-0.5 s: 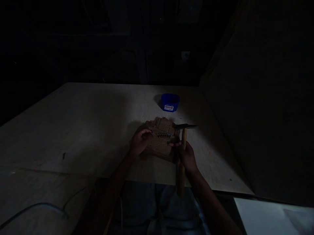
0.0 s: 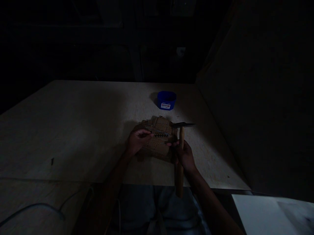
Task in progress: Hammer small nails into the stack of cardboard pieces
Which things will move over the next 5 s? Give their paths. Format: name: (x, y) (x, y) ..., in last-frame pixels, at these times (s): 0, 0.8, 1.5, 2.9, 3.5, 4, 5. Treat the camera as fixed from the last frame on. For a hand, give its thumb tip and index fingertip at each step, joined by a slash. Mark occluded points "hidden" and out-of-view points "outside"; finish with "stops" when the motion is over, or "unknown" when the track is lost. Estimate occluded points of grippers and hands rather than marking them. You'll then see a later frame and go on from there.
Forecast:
wooden-handled hammer: (181, 149) (181, 149) (181, 149) (182, 150) (172, 151) (169, 152) (172, 145)
left hand: (153, 134)/(150, 134) (153, 135)/(155, 132) (153, 137)/(154, 133) (154, 137)/(154, 134) (153, 138)/(154, 133) (153, 138)/(152, 132) (153, 138)/(156, 131)
right hand: (175, 141)/(177, 144) (174, 142)/(177, 144) (174, 141)/(177, 144) (177, 141)/(176, 145) (165, 148)/(164, 158) (162, 147)/(162, 153) (163, 142)/(164, 148)

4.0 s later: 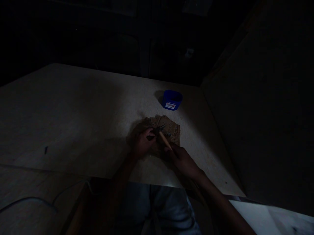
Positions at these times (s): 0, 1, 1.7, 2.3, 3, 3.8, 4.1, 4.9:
wooden-handled hammer: (173, 153) (177, 146) (177, 153) (175, 152) (175, 151) (181, 152) (179, 154) (182, 153)
left hand: (155, 137)/(155, 130) (155, 137)/(159, 130) (157, 136)/(160, 134) (158, 136)/(160, 129) (160, 137)/(162, 127) (156, 138)/(156, 128) (158, 139)/(158, 133) (158, 138)/(159, 137)
right hand: (166, 147)/(164, 153) (169, 142)/(168, 149) (171, 147)/(170, 153) (170, 146)/(170, 153) (171, 142)/(168, 149) (173, 147)/(171, 153) (170, 146)/(167, 152) (171, 145)/(171, 153)

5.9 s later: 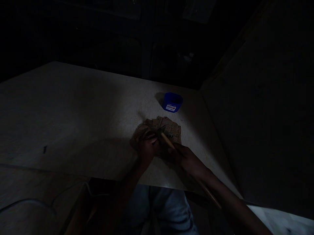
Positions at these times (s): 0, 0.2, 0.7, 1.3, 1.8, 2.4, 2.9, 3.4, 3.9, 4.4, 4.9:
wooden-handled hammer: (179, 155) (179, 153) (184, 153) (193, 164) (185, 157) (184, 157) (184, 156) (184, 157) (188, 158) stops
left hand: (157, 139)/(160, 140) (157, 139)/(160, 139) (158, 138)/(161, 137) (162, 138)/(161, 130) (162, 136)/(163, 135) (162, 137)/(164, 135) (163, 137)/(166, 135) (163, 136)/(166, 136) (149, 138)/(150, 132) (55, 156)/(52, 149) unknown
right hand: (169, 148)/(165, 151) (169, 146)/(165, 149) (175, 145)/(174, 152) (188, 154)/(187, 165) (180, 149)/(182, 150) (179, 148)/(181, 149) (179, 148)/(181, 149) (179, 149)/(181, 150) (182, 150)/(184, 151) (182, 155)/(185, 154) (183, 154)/(186, 153)

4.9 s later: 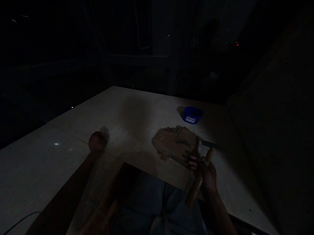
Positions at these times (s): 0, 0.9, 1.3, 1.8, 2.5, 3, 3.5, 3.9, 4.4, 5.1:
wooden-handled hammer: (205, 165) (201, 165) (200, 164) (200, 164) (200, 163) (200, 163) (199, 159) (189, 158) (192, 155) (210, 170)
right hand: (197, 159)/(202, 160) (196, 156)/(197, 159) (195, 156)/(196, 159) (194, 156)/(196, 158) (194, 156)/(197, 158) (195, 155)/(197, 158) (189, 153)/(189, 157) (181, 150)/(178, 151) (184, 151)/(181, 153) (203, 164)/(203, 172)

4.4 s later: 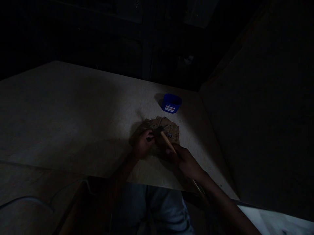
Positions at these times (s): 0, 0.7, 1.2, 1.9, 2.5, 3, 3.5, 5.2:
wooden-handled hammer: (175, 153) (193, 165) (196, 182) (177, 160) (178, 161) (194, 172) (214, 184) hidden
stack of cardboard pieces: (159, 138) (160, 138) (162, 138) (160, 137) (160, 136) (163, 137) (187, 137) (193, 139)
left hand: (155, 139)/(155, 133) (157, 138)/(157, 132) (162, 138)/(163, 134) (161, 138)/(161, 136) (165, 141)/(166, 130) (155, 153)/(140, 131) (178, 145)/(172, 125) (148, 140)/(147, 140)
right hand: (166, 150)/(162, 151) (187, 162)/(186, 167) (191, 178)/(187, 180) (177, 149)/(173, 147) (179, 150)/(174, 147) (193, 162)/(188, 163) (213, 183)/(207, 176) unknown

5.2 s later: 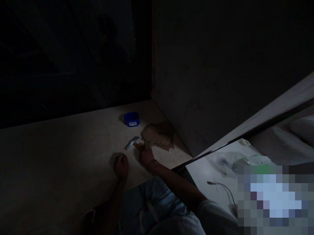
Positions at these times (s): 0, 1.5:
left hand: (124, 157)/(125, 157) (148, 186)/(150, 195)

